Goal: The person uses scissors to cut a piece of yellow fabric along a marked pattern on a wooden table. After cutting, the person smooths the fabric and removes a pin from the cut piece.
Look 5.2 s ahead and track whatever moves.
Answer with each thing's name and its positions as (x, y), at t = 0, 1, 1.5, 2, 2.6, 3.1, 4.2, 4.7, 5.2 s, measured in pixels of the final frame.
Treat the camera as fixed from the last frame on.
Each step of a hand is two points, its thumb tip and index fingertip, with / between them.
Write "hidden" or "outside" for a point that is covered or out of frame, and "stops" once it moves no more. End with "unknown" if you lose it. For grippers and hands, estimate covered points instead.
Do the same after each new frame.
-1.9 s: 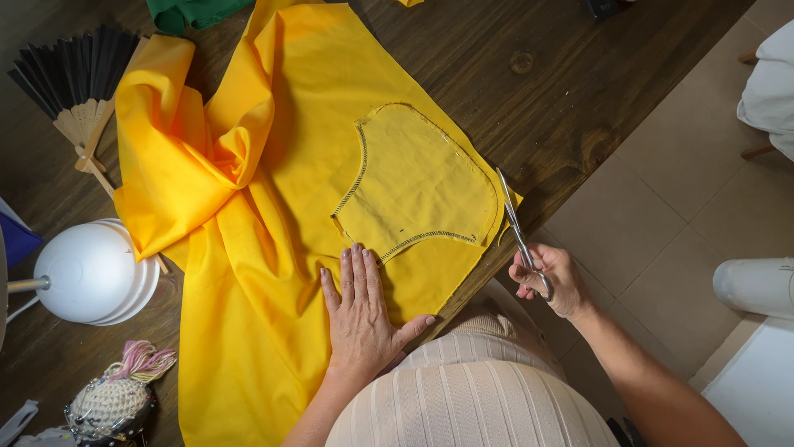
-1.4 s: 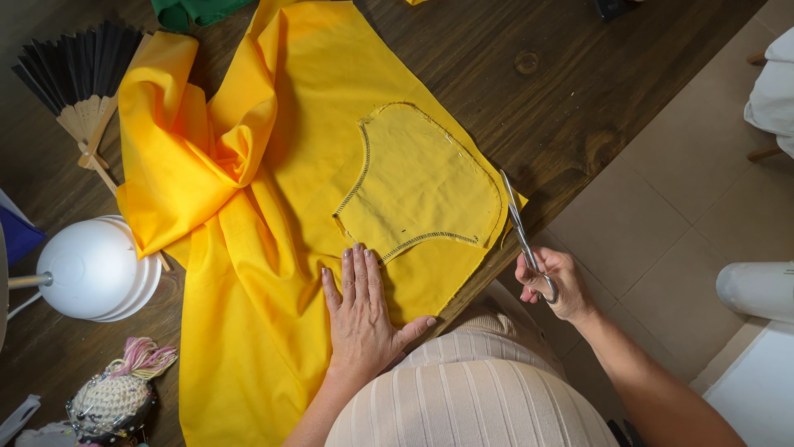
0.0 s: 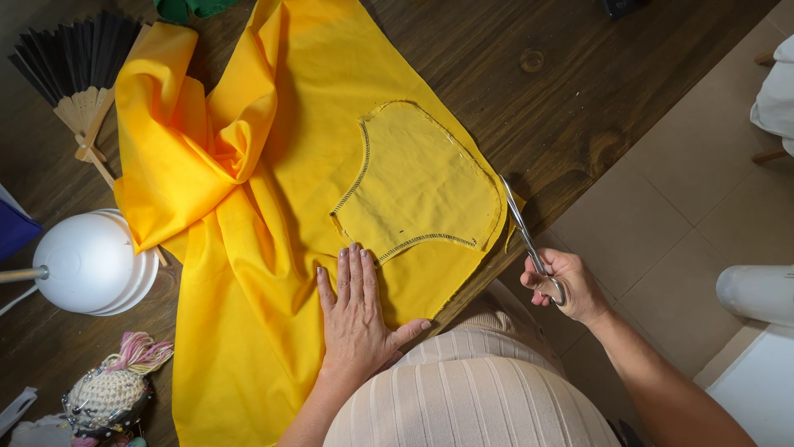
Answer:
silver metal scissors: (531, 250) (529, 229) (536, 229) (538, 229) (528, 217) (530, 217) (519, 205) (524, 205) (511, 198)
left hand: (430, 322)/(364, 252) (447, 288)/(376, 214) stops
right hand: (524, 279)/(529, 275) (515, 259)/(529, 252) (522, 256)/(535, 256) (529, 257)/(542, 256) (519, 244)/(532, 243) (520, 245)/(535, 246) (503, 236)/(527, 234) (508, 234)/(529, 233) (494, 225)/(515, 225)

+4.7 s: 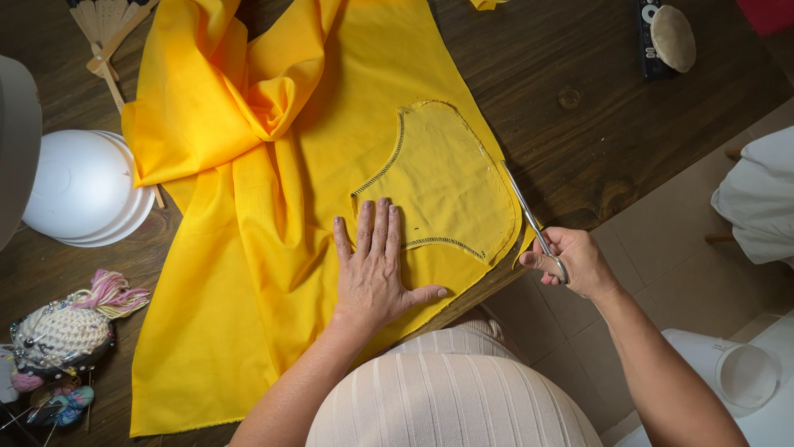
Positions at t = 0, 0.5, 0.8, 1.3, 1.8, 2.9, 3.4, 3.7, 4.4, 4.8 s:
silver metal scissors: (538, 231) (531, 222) (531, 220) (528, 215) (526, 210) (526, 217) (506, 288) (504, 273) stops
right hand: (518, 256)/(536, 259) (510, 243)/(528, 248) (514, 242)/(530, 248) (511, 234)/(527, 240) (508, 232)/(524, 237) (510, 243)/(523, 240) (494, 331)/(510, 316) (488, 311)/(526, 292) (484, 296)/(494, 292) (489, 294)/(497, 293)

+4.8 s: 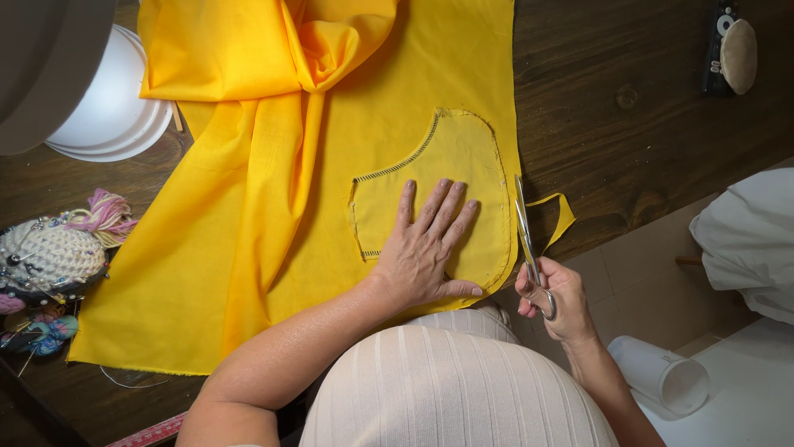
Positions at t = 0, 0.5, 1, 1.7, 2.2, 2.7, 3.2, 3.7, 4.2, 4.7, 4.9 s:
silver metal scissors: (531, 256) (530, 253) (530, 254) (529, 238) (532, 233) (528, 223) (533, 214) (528, 209) (530, 213) stops
right hand: (515, 280)/(519, 280) (512, 277)/(518, 280) (510, 278)/(518, 281) (507, 261)/(519, 264) (512, 254)/(520, 256) (509, 244)/(520, 249) (514, 236)/(521, 239) (507, 235)/(520, 236) (509, 239)/(521, 240) stops

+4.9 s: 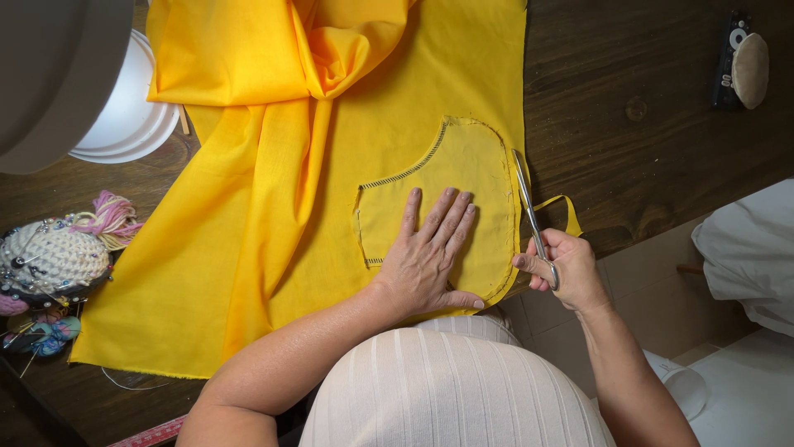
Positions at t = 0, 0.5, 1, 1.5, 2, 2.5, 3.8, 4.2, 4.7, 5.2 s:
silver metal scissors: (535, 228) (532, 212) (534, 212) (533, 209) (533, 200) (533, 192) (539, 173) (542, 169) (543, 164) (548, 159)
left hand: (486, 311)/(474, 209) (517, 235)/(489, 136) (523, 226)/(493, 135) (519, 227)/(493, 137) (520, 232)/(485, 138) (519, 234)/(486, 135) (517, 234)/(484, 137) (515, 234)/(485, 138) (511, 225)/(474, 142) (515, 230)/(447, 178)
right hand: (512, 257)/(527, 257) (514, 237)/(523, 237) (516, 236)/(527, 241) (514, 237)/(525, 236) (514, 233)/(527, 229) (517, 222)/(527, 219) (530, 206)/(535, 199) (532, 209)/(540, 197) (540, 206)/(547, 194) (544, 196)/(553, 186)

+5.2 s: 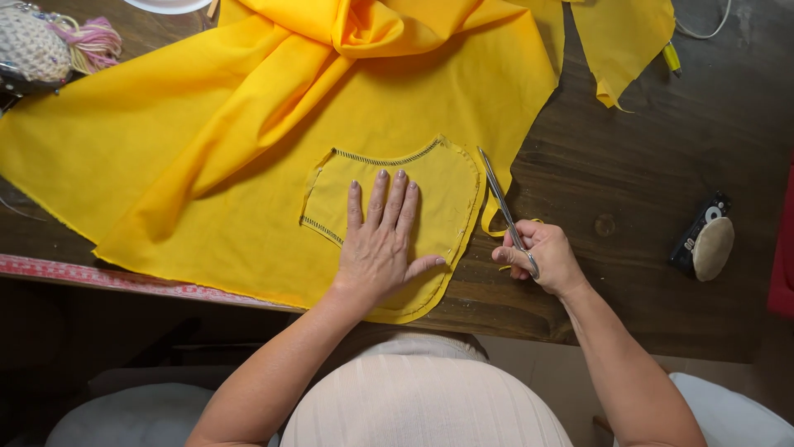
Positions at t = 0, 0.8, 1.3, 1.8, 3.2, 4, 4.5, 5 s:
silver metal scissors: (510, 222) (511, 202) (515, 200) (518, 196) (516, 174) (509, 159) (511, 159) (504, 152)
right hand: (491, 253)/(503, 249) (496, 233)/(507, 231) (504, 230)/(512, 228) (510, 229)/(519, 225) (518, 211)/(523, 208) (511, 195)/(513, 192) (518, 199)/(521, 191) (514, 190)/(514, 182)

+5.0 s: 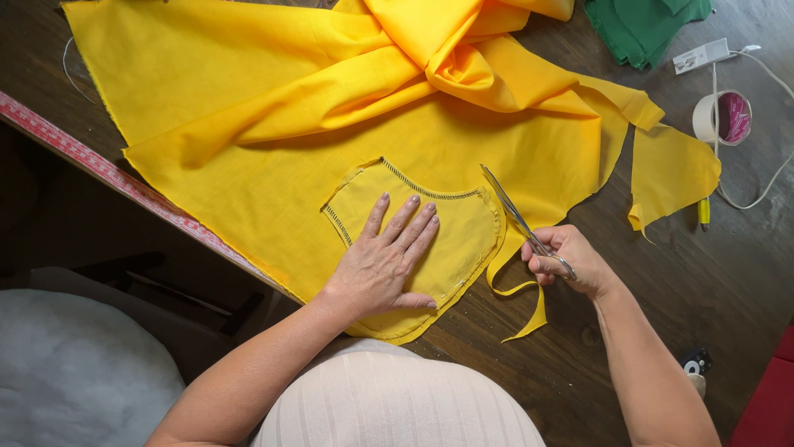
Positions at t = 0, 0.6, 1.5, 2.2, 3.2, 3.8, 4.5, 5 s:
silver metal scissors: (527, 230) (525, 228) (555, 269) (435, 402) (291, 407) (312, 367) (320, 362) (323, 363)
left hand: (439, 308)/(437, 220) (438, 308)/(452, 237) (393, 256)/(387, 230) (307, 313)/(314, 311) (289, 279)/(279, 285) (301, 310)/(314, 293) (320, 309)/(316, 315) (319, 308)/(315, 313)
right hand: (523, 267)/(525, 260) (520, 268)/(526, 261) (557, 308)/(559, 304) outside/(441, 435) outside/(264, 425) (281, 396)/(285, 375) (281, 384)/(289, 381) (285, 389)/(296, 388)

